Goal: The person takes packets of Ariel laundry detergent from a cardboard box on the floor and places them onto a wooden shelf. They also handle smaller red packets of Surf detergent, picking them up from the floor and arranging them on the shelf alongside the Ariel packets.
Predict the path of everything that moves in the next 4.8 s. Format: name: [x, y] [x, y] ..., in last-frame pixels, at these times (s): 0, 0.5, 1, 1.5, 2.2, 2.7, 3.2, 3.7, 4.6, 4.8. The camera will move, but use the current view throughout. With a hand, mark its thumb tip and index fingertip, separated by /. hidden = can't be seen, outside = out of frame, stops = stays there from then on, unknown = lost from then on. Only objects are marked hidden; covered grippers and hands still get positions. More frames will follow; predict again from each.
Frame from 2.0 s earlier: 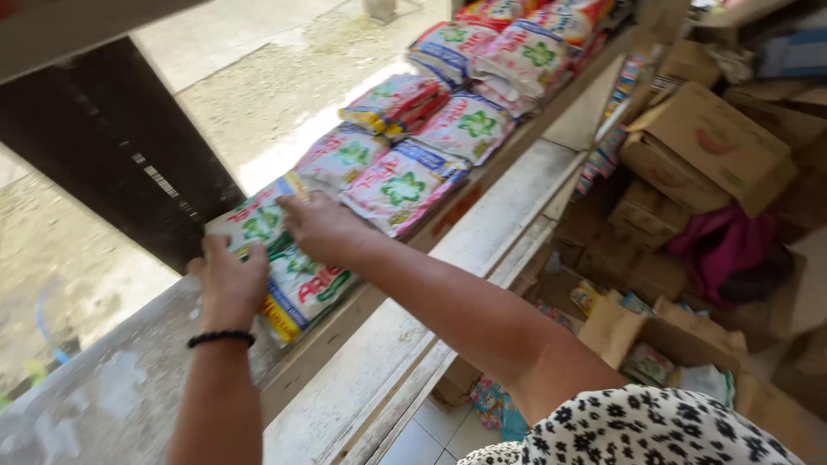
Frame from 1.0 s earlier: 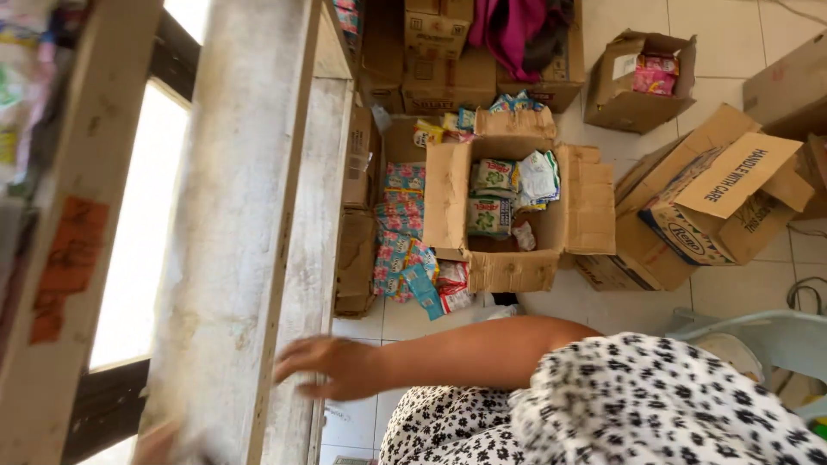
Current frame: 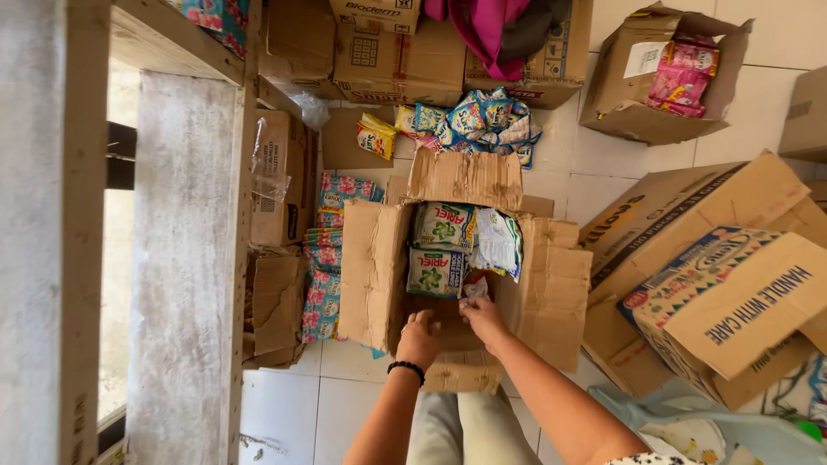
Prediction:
green Ariel packet bundle with yellow edge: [446, 226] [446, 226] [461, 241] [456, 296] [489, 425] [463, 432] outside outside outside outside
left hand: [437, 325]/[429, 315] [445, 247]/[430, 229] [455, 250]/[436, 241] [451, 318]/[441, 312] [502, 431]/[480, 378] [419, 404]/[433, 380] outside outside outside outside
right hand: [461, 305]/[460, 305] [469, 238]/[472, 236] [479, 259]/[478, 261] [483, 302]/[489, 292] [515, 360]/[516, 344] [535, 421]/[498, 384] outside/[419, 392] outside unknown

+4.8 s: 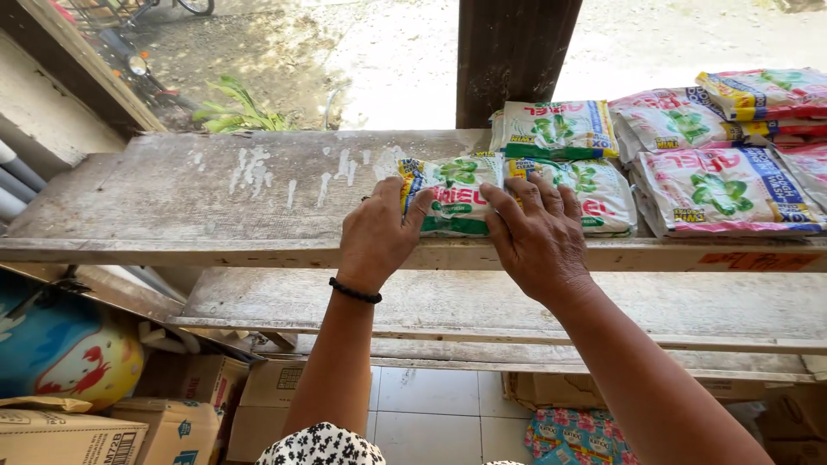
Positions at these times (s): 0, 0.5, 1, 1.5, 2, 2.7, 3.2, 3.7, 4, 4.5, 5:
green Ariel packet bundle with yellow edge: [451, 194] [405, 153] stops
left hand: [426, 190]/[398, 187] [449, 215]/[430, 173] outside/[536, 460] outside outside outside outside outside outside outside outside
right hand: [489, 215]/[487, 186] [498, 242]/[499, 199] outside/[608, 444] outside outside outside outside outside outside outside outside

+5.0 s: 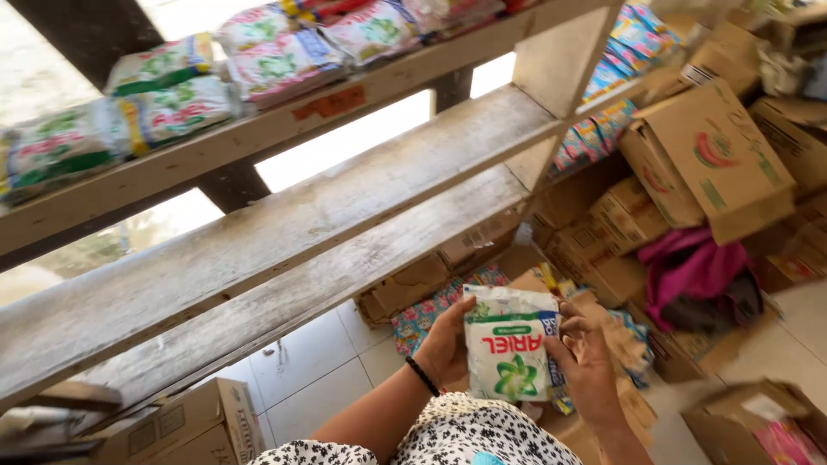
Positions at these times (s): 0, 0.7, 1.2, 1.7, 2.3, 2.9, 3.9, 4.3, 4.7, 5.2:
green Ariel packet strip with blue edge: [513, 349] [541, 369] [524, 361] [403, 307] [142, 100] [131, 33] [119, 38] [119, 38] hidden hidden
left hand: [472, 297]/[504, 306] [507, 335]/[512, 317] [519, 350]/[505, 320] [377, 295]/[362, 281] [119, 127]/[84, 81] [123, 69]/[98, 43] [117, 82]/[92, 43] [291, 264]/[290, 254] [410, 338]/[415, 330] [511, 398]/[496, 399]
right hand: [546, 342]/[558, 321] [563, 335]/[565, 332] [544, 321]/[530, 324] [440, 287]/[443, 253] [205, 134]/[204, 93] [166, 38]/[169, 26] [153, 96]/[130, 52] [333, 259]/[335, 240] [440, 339]/[442, 332] [534, 403]/[523, 421]

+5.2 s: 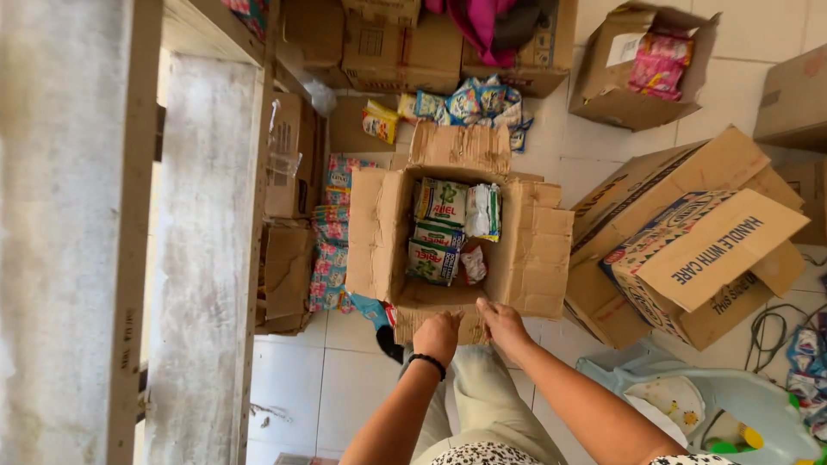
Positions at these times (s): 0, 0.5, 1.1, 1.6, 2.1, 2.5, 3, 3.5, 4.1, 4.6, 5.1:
green Ariel packet stack with blue edge: [433, 257] [433, 257] [433, 257] [431, 306] [429, 356] [464, 408] [486, 391] [522, 426] [508, 368] [503, 444] [537, 413]
left hand: [458, 314]/[448, 324] [444, 301]/[442, 294] [415, 277]/[419, 273] [391, 285]/[421, 288] [397, 302]/[412, 308] [420, 364]/[437, 328] [496, 452]/[481, 370] outside/[520, 450] [434, 350]/[436, 333] [372, 353]/[456, 338] outside/[520, 412]
right hand: [478, 300]/[483, 322] [459, 263]/[462, 246] [443, 276]/[445, 271] [449, 328]/[452, 320] [477, 386]/[471, 372] [518, 464]/[502, 446] [548, 361]/[532, 350] [563, 415]/[520, 349] [567, 433]/[532, 373] outside outside/[580, 391]

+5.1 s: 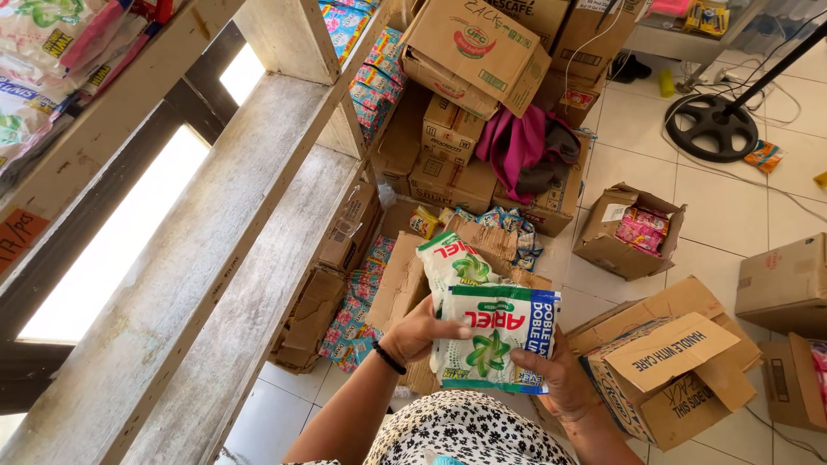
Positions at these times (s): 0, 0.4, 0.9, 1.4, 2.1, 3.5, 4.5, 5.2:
green Ariel packet stack with blue edge: [491, 329] [482, 337] [493, 338] [489, 334] [450, 316] outside outside outside
left hand: [459, 323]/[479, 292] [467, 347]/[477, 309] [406, 308]/[420, 320] [418, 269]/[466, 288] [387, 311]/[427, 298] outside outside outside
right hand: [517, 354]/[518, 320] [516, 356]/[500, 323] [528, 373]/[537, 320] [515, 332]/[521, 277] [469, 297]/[464, 263] outside outside outside

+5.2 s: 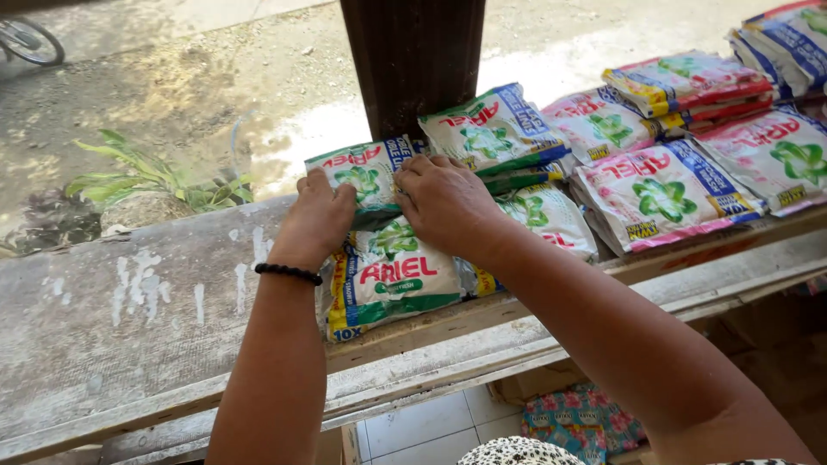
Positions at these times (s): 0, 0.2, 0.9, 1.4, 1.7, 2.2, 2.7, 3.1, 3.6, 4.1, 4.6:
left hand: [343, 209]/[345, 197] [345, 192]/[316, 181] unknown
right hand: [398, 201]/[399, 180] [396, 200]/[397, 179] [643, 464]/[636, 447] outside outside outside outside outside outside outside outside

